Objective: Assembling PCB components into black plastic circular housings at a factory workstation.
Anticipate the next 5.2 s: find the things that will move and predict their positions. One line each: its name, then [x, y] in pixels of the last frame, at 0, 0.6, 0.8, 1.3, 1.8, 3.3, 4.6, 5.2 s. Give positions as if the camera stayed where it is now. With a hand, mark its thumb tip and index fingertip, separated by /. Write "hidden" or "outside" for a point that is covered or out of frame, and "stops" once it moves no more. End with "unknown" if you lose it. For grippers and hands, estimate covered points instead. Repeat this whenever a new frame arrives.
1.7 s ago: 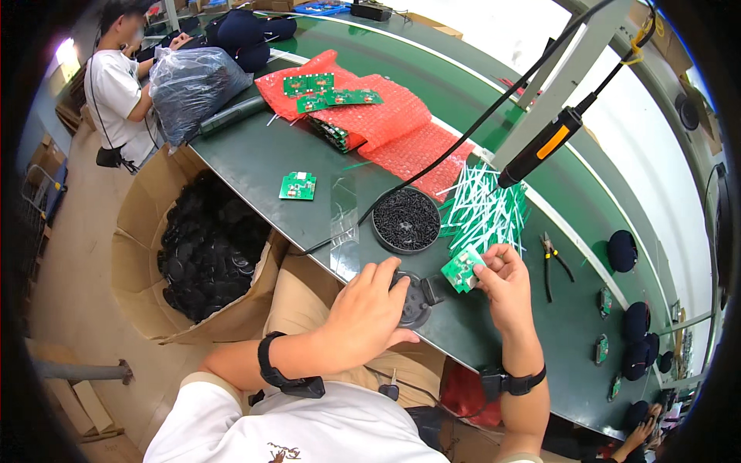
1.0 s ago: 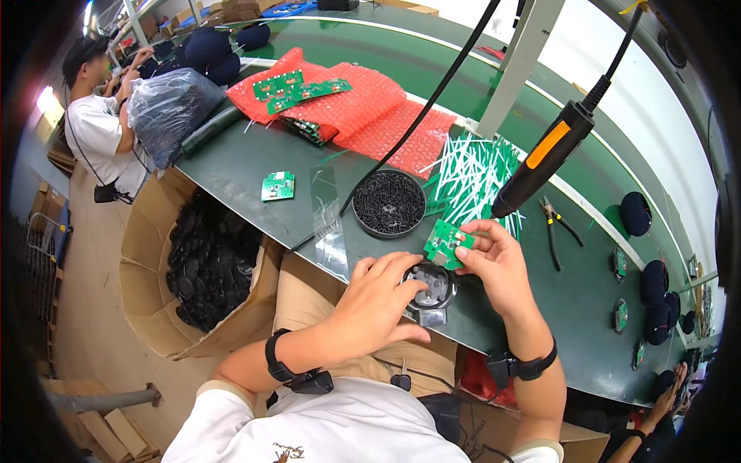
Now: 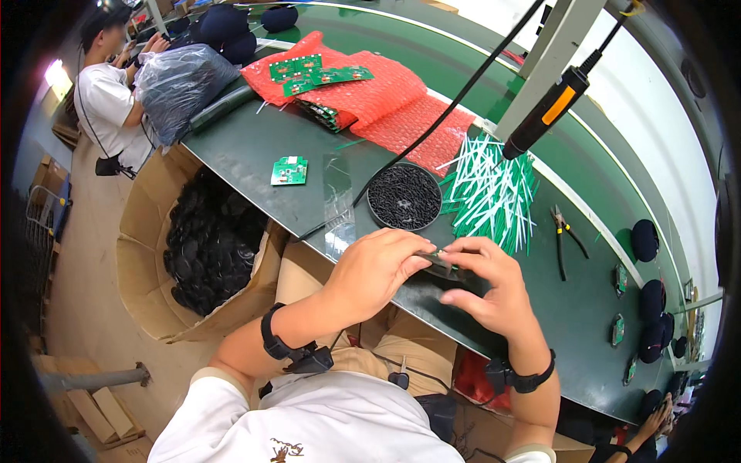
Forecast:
green circuit board: [440, 257] hidden hidden hidden hidden [423, 280] [434, 274] [434, 274]
round black plastic housing: [441, 267] [439, 270] [438, 272] [436, 275] [437, 271] [421, 279] [431, 276] [431, 276]
black and orange electric screwdriver: [546, 112] [546, 112] [546, 112] [546, 112] [546, 112] [546, 112] [546, 112] [544, 138]
left hand: [424, 271]/[431, 244] [424, 274]/[428, 253] [420, 274]/[428, 252] [419, 275]/[428, 254] [428, 279]/[431, 256] [417, 329]/[419, 285] [409, 227]/[413, 209] [417, 198]/[409, 191]
right hand: [444, 292]/[446, 262] [447, 283]/[445, 257] [449, 283]/[445, 257] [451, 283]/[443, 258] [447, 281]/[444, 257] [431, 295]/[436, 264] [463, 263]/[467, 254] [521, 161]/[540, 131]

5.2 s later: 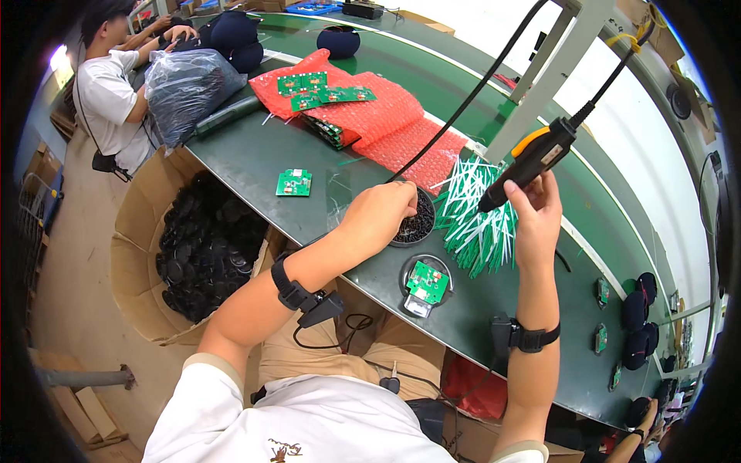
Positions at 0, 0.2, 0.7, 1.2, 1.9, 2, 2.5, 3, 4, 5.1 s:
green circuit board: [427, 282] [427, 282] [427, 282] [428, 284] [430, 284] [430, 285] [430, 285] [430, 283] [429, 282] [580, 218]
round black plastic housing: [425, 284] [425, 284] [425, 284] [426, 287] [426, 288] [427, 289] [427, 290] [427, 288] [427, 286] [579, 220]
black and orange electric screwdriver: [530, 162] [526, 187] [523, 219] [510, 202] [507, 210] [507, 210] [506, 210] [497, 211] [547, 170] [547, 170]
left hand: [412, 214]/[405, 207] [410, 217]/[407, 211] [417, 267]/[419, 260] [417, 268]/[421, 259] [420, 271]/[424, 257] [420, 275]/[426, 256] [419, 278]/[426, 256] [422, 282]/[427, 256] [410, 306]/[432, 266] [419, 295]/[422, 290]
right hand: [509, 182]/[527, 156] [500, 196]/[509, 164] [498, 248]/[490, 203] [481, 205]/[485, 172] [470, 205]/[481, 176] [466, 205]/[480, 179] [461, 206]/[476, 184] [452, 209]/[464, 194] [501, 244]/[520, 222] [583, 228]/[585, 224]

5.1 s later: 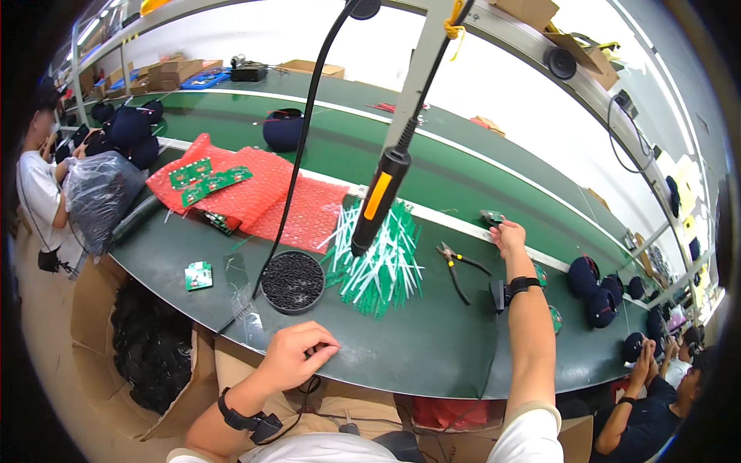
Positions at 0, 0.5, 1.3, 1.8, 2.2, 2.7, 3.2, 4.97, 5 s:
green circuit board: [493, 216] [534, 229] hidden hidden hidden hidden hidden hidden hidden
round black plastic housing: [493, 219] [533, 231] hidden hidden hidden hidden hidden hidden hidden
yellow and black cutting pliers: [453, 260] [453, 260] [453, 260] [453, 260] [457, 259] [468, 258] [515, 237] [405, 312] [405, 312]
navy round speaker shell: [285, 130] [285, 130] [285, 130] [285, 130] [324, 137] [216, 152] [331, 339] [342, 308] [341, 309]
white zip tie tail: hidden hidden hidden hidden hidden [241, 91] [397, 302] [421, 283] [420, 271]
left hand: [333, 349]/[334, 345] [332, 351]/[334, 347] [344, 351]/[345, 348] [283, 140]/[283, 129] [310, 153]/[316, 134] [208, 198]/[196, 156] [325, 384]/[331, 356] [378, 320]/[386, 274] [377, 320]/[386, 275]
right hand: [500, 224]/[501, 220] [544, 241]/[541, 238] [551, 288]/[549, 283] [465, 288]/[471, 263] [467, 289]/[472, 273] [477, 276]/[483, 254] [502, 249]/[502, 228] [405, 318]/[400, 302] [404, 317]/[401, 300]

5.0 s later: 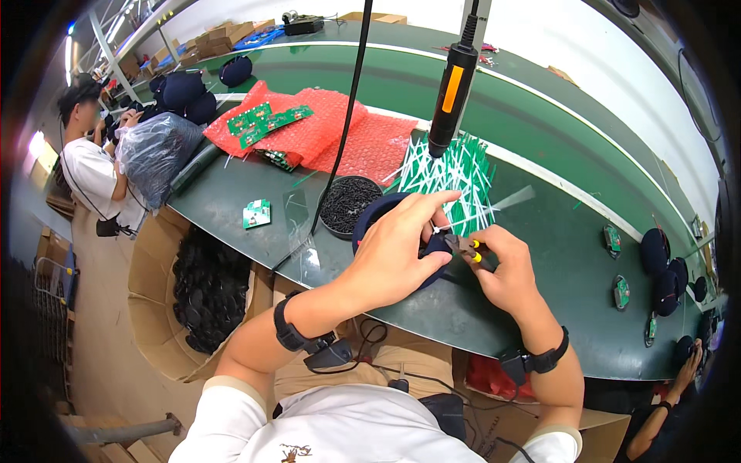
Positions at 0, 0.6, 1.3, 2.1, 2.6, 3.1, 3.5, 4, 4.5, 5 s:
yellow and black cutting pliers: [472, 252] [464, 245] [469, 248] [586, 189] [581, 142] [458, 226] [481, 170] [504, 166] stops
navy round speaker shell: [399, 240] [400, 238] [420, 250] [556, 178] [573, 152] [584, 156] stops
white zip tie tail: [492, 208] [498, 234] [446, 190] [420, 243] [425, 240] [466, 247] hidden hidden hidden hidden
left hand: [442, 261]/[455, 209] [443, 258]/[455, 225] [451, 216]/[450, 214] [392, 278]/[399, 271] [398, 277]/[402, 271] [436, 276]/[440, 270] [439, 281]/[442, 274] [442, 287]/[445, 283] stops
right hand: [472, 262]/[470, 242] [464, 258]/[463, 237] [471, 255]/[469, 233] [565, 222]/[584, 199] [575, 158]/[590, 150] [478, 250]/[491, 241] [490, 186]/[499, 182] [514, 172]/[525, 171] stops

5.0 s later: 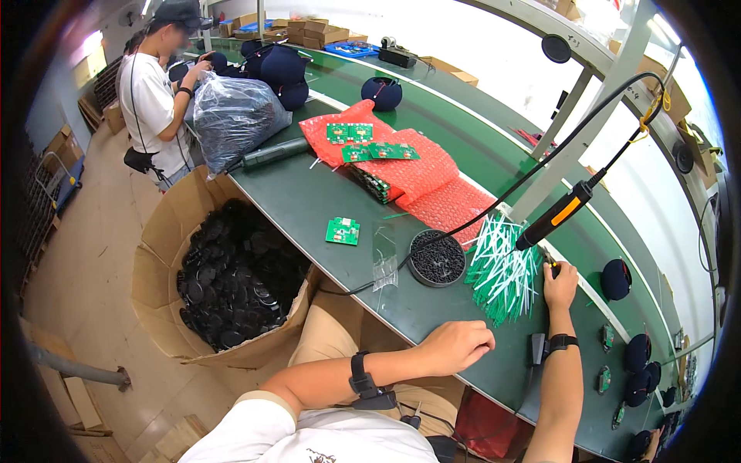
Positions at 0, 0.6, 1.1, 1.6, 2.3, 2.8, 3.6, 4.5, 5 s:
yellow and black cutting pliers: [553, 265] [550, 272] [550, 273] [549, 270] [588, 283] [530, 316] [512, 320] [536, 346] [594, 253]
navy round speaker shell: [381, 93] [381, 93] [402, 100] [400, 71] [490, 324] [491, 314] [492, 316] [514, 323] [579, 242]
white zip tie tail: hidden hidden hidden [416, 48] [536, 315] [540, 306] [545, 291] [476, 220] [479, 283]
left hand: [486, 349]/[490, 346] [385, 99]/[386, 93] [390, 104]/[394, 95] [385, 83]/[384, 63] [454, 354]/[475, 340] [493, 326]/[515, 287] [512, 310]/[516, 294] [466, 262]/[467, 265] [454, 307]/[453, 302]
right hand: [549, 267]/[561, 264] [547, 280]/[557, 269] [545, 284]/[556, 272] [543, 277]/[554, 268] [588, 282]/[577, 276] [520, 325]/[525, 315] [501, 326]/[507, 313] [522, 361]/[537, 331] [577, 262]/[591, 252]

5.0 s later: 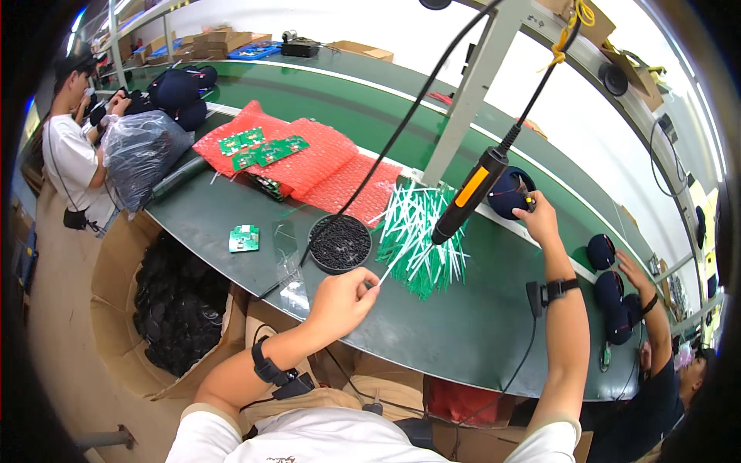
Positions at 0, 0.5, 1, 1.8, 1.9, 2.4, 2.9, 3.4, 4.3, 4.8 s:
yellow and black cutting pliers: [529, 200] [526, 194] [497, 237] [492, 246] stops
navy round speaker shell: [509, 192] [495, 184] [566, 221] stops
bunch of black plastic housings: hidden hidden hidden hidden hidden [171, 268] [172, 263] [130, 256] [210, 197] [207, 203]
left hand: [375, 290]/[374, 284] [394, 276]/[396, 245] [263, 241]/[255, 221] [139, 280]/[137, 278] [152, 296]/[152, 296] [161, 265]/[174, 270] [166, 266]/[169, 269] [120, 255]/[126, 250] [213, 182]/[199, 172] [164, 168]/[167, 169]
right hand: [513, 213]/[527, 199] [516, 199]/[529, 192] [491, 242]/[504, 236] [391, 333]/[397, 333] [374, 328]/[382, 329] [369, 327]/[379, 335] [368, 328]/[379, 337] [363, 324]/[371, 326] [582, 360]/[609, 320] [580, 344]/[611, 297]

